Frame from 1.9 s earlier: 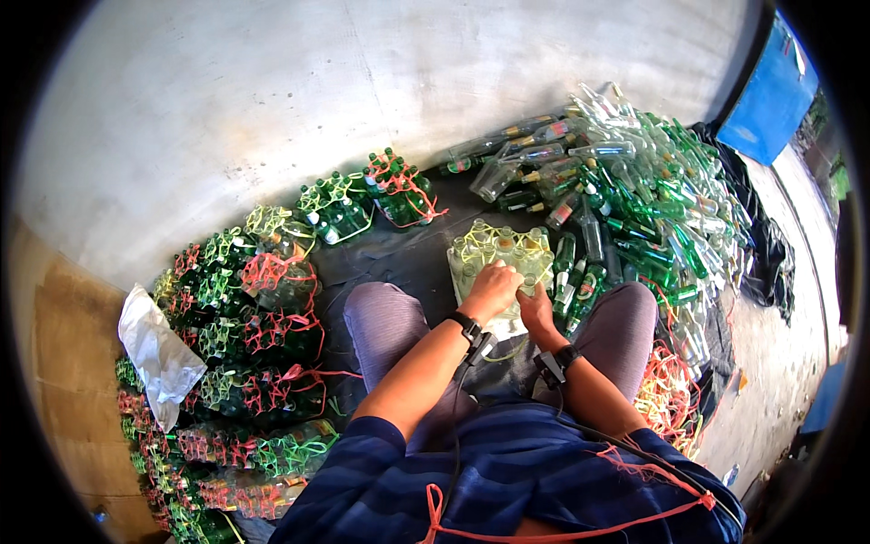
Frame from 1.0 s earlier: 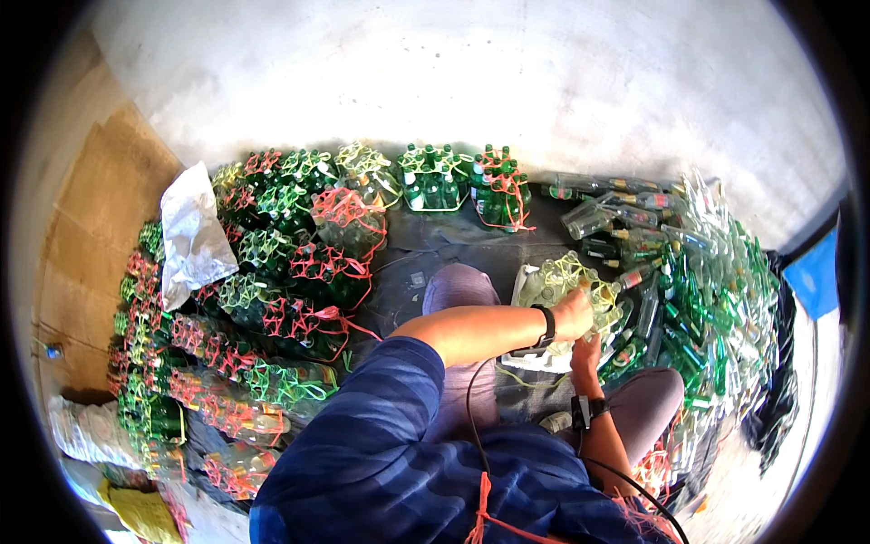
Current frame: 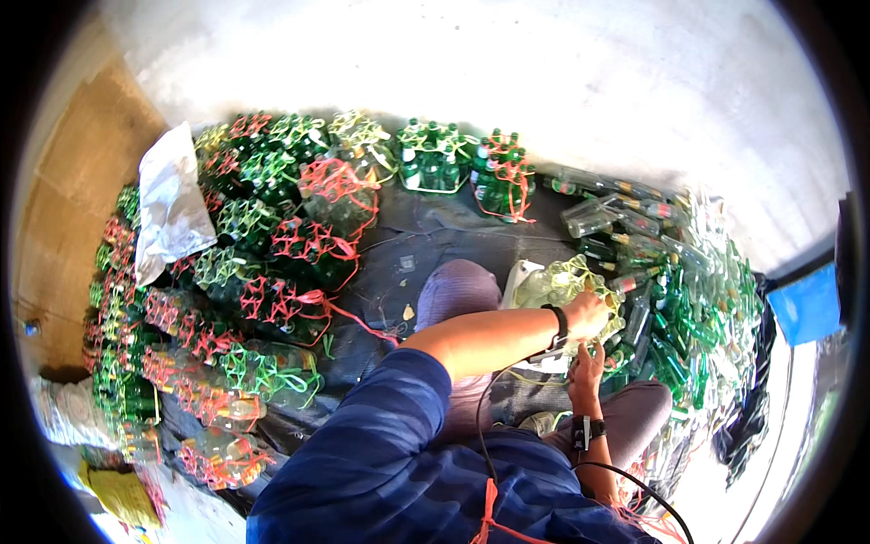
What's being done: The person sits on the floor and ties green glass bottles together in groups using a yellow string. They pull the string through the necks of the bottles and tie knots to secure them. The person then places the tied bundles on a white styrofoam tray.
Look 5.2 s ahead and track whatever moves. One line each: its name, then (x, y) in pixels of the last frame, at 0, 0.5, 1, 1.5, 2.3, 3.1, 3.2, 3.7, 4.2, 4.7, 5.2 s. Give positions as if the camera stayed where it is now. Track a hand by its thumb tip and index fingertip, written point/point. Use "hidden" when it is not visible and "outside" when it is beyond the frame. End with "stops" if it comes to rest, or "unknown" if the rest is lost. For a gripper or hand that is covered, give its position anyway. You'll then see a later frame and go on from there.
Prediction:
yellow string: (604, 321) (585, 329) (578, 325) (576, 323) (573, 320) (580, 315) (580, 314) (579, 315) (575, 320) (576, 320) (579, 334)
left hand: (584, 329)/(585, 327) (577, 322)/(577, 322) (578, 314)/(580, 308) (574, 306)/(578, 306) (586, 305)/(588, 301) (600, 290)/(601, 290) (601, 291)/(601, 291) (601, 299)/(601, 290) (592, 302)/(594, 292) (593, 294)/(596, 288) (571, 335)/(573, 327)
right hand: (584, 344)/(590, 338) (577, 348)/(568, 352) (573, 345)/(563, 344) (570, 341)/(559, 343) (562, 342)/(552, 343) (569, 339)/(558, 336) (569, 339)/(558, 336) (562, 343)/(557, 339) (563, 349)/(557, 348) (562, 356)/(556, 355) (573, 356)/(568, 354)

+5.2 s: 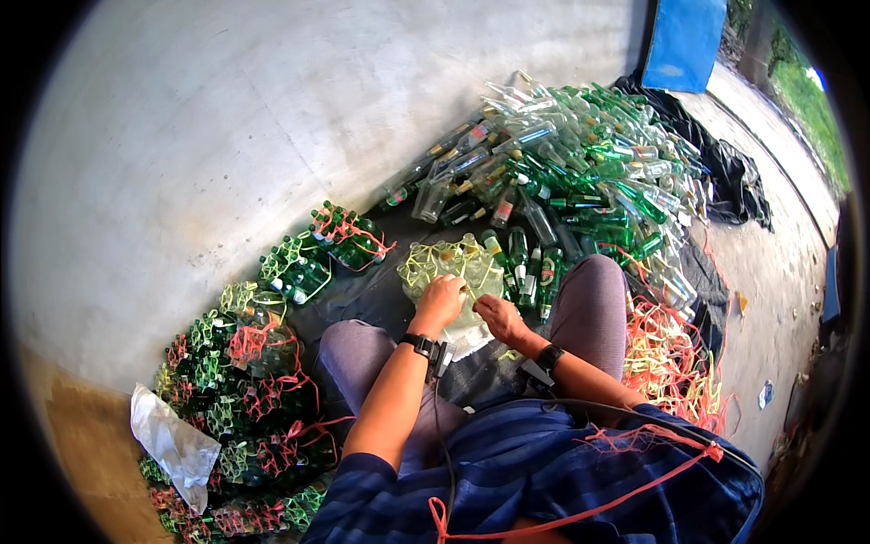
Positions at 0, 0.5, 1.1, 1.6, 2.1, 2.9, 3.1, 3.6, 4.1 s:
yellow string: (469, 290) (467, 284) (460, 275) (463, 276) (471, 284) (487, 274) stops
right hand: (478, 309)/(477, 310) (472, 303)/(469, 298) (464, 280)/(467, 293) (460, 289)/(470, 301) (479, 279)/(484, 293) (510, 233)/(508, 246) (518, 244)/(515, 254) (508, 281)/(510, 271) (494, 276)/(499, 268)

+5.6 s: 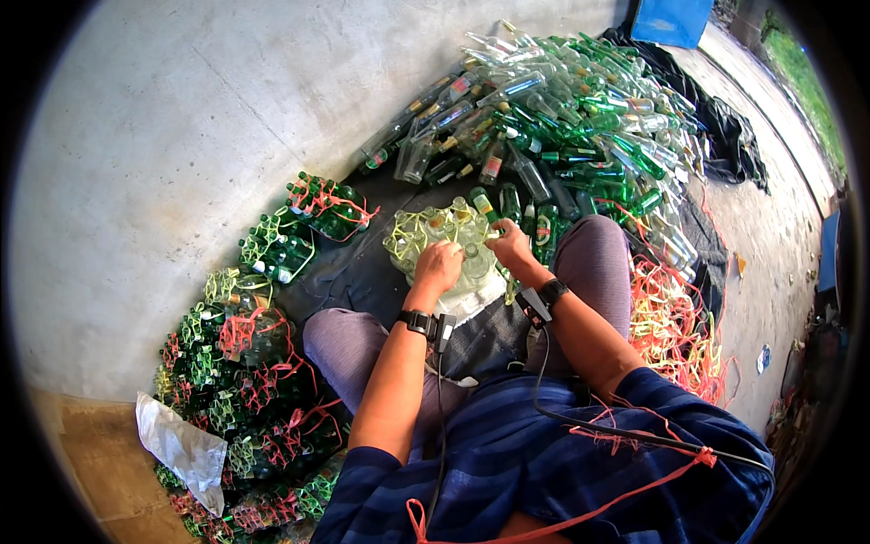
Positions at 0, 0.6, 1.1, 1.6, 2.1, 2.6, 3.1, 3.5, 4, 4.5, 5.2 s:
yellow string: (474, 238) (463, 230) (459, 237) (461, 240) (471, 246) (473, 248) (473, 246) (479, 246) (474, 248) (453, 254) (453, 248)
left hand: (461, 256)/(456, 258) (400, 266)/(393, 257) (407, 257)/(396, 247) (422, 252)/(422, 239) (465, 264)/(464, 263) (466, 265)/(466, 266) (461, 266)/(457, 267) (462, 261)/(460, 262) (454, 259)/(456, 253) (437, 244)/(437, 242) (443, 224)/(443, 222)
right hand: (488, 241)/(493, 226) (481, 241)/(479, 218) (481, 254)/(480, 233) (471, 264)/(478, 241) (469, 265)/(480, 243) (469, 264)/(481, 243) (470, 264)/(479, 249) (474, 266)/(487, 245) (480, 264)/(487, 251) (471, 268)/(472, 272) (469, 268)/(467, 274)

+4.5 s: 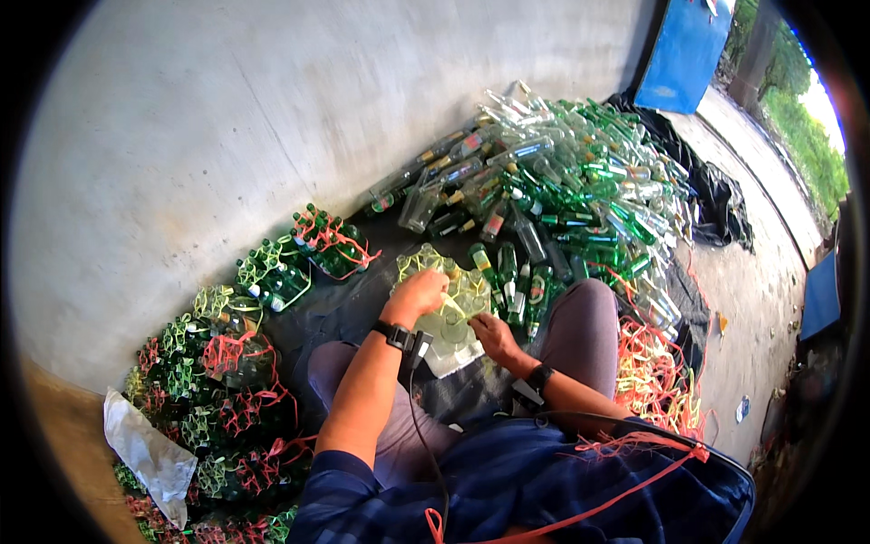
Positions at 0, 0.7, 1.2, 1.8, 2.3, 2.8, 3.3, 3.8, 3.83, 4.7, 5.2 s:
yellow string: (455, 306) (455, 300) (457, 298) (459, 303) (466, 312) (463, 314) (464, 307) (463, 296) (464, 294) (473, 290) (473, 291)
left hand: (442, 294)/(441, 292) (450, 277)/(450, 275) (453, 278)/(452, 277) (452, 286)/(450, 284) (459, 322)/(462, 311) (458, 319)/(461, 311) (461, 314)/(458, 314) (456, 305)/(453, 307) (455, 305)/(452, 308) (469, 297)/(463, 298) (469, 297)/(463, 299)
right hand: (471, 321)/(471, 325) (469, 320)/(465, 326) (469, 323)/(466, 325) (473, 328)/(469, 329) (472, 326)/(471, 326) (474, 330)/(470, 328) (467, 322)/(467, 319) (474, 301)/(477, 300) (475, 298)/(477, 298) (481, 290)/(482, 290) (478, 293)/(477, 291)

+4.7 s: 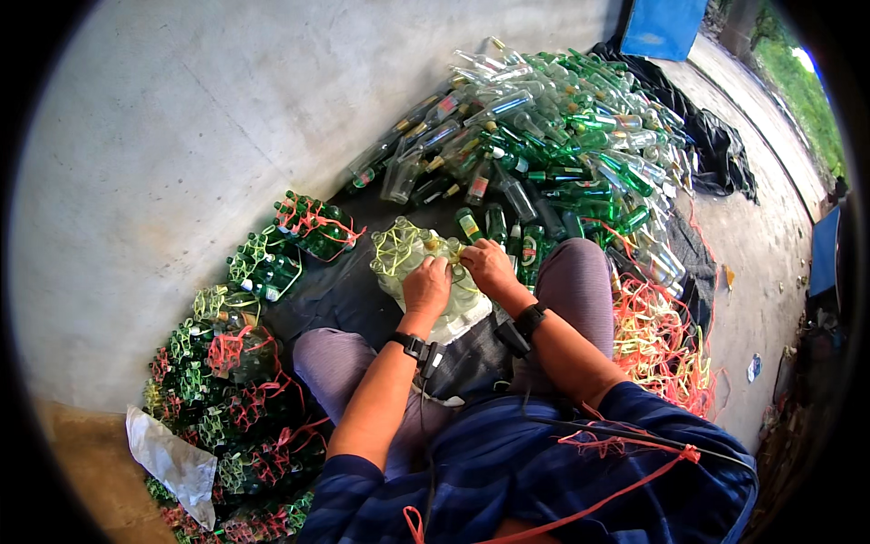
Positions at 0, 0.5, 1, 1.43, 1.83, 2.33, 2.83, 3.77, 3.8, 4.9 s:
right hand: (463, 259)/(464, 258) (461, 262)/(460, 259) (460, 265)/(455, 267) (457, 264)/(452, 266) (457, 262)/(454, 260) (458, 265)/(453, 264) (468, 276)/(454, 264) (460, 264)/(456, 262) (459, 264)/(456, 262) (473, 260)/(475, 266)

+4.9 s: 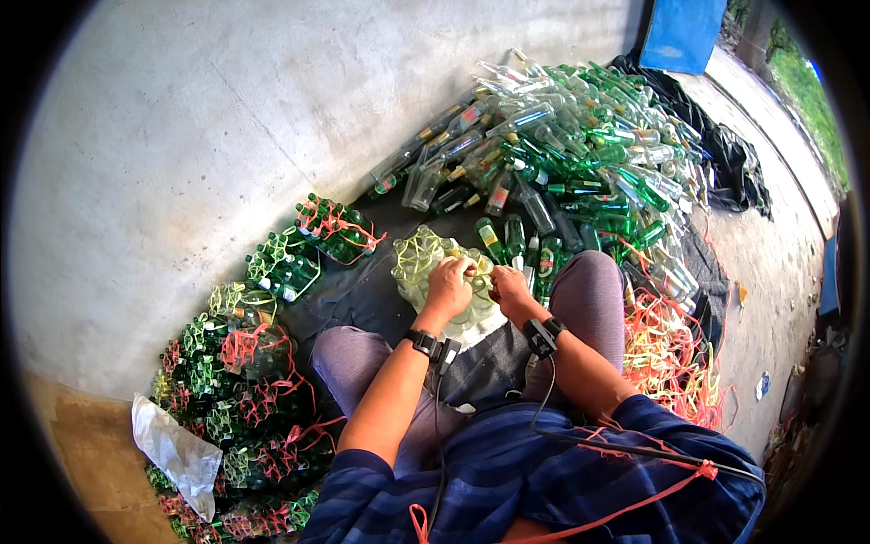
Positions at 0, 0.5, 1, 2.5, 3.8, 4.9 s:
bundle of clear glass bottles: (442, 275) (435, 277) (427, 278) (442, 283) (448, 279) (351, 278)
yellow string: (480, 275) (484, 273) (482, 261) (450, 282) (462, 275) (358, 261)
left hand: (463, 280)/(472, 271) (480, 286)/(481, 272) (485, 280)/(485, 270) (425, 257)/(421, 248) (444, 278)/(442, 266) (343, 269)/(339, 261)
right hand: (491, 270)/(493, 275) (493, 276)/(491, 270) (497, 273)/(494, 265) (480, 328)/(480, 328) (482, 345)/(482, 344) (489, 339)/(491, 338)

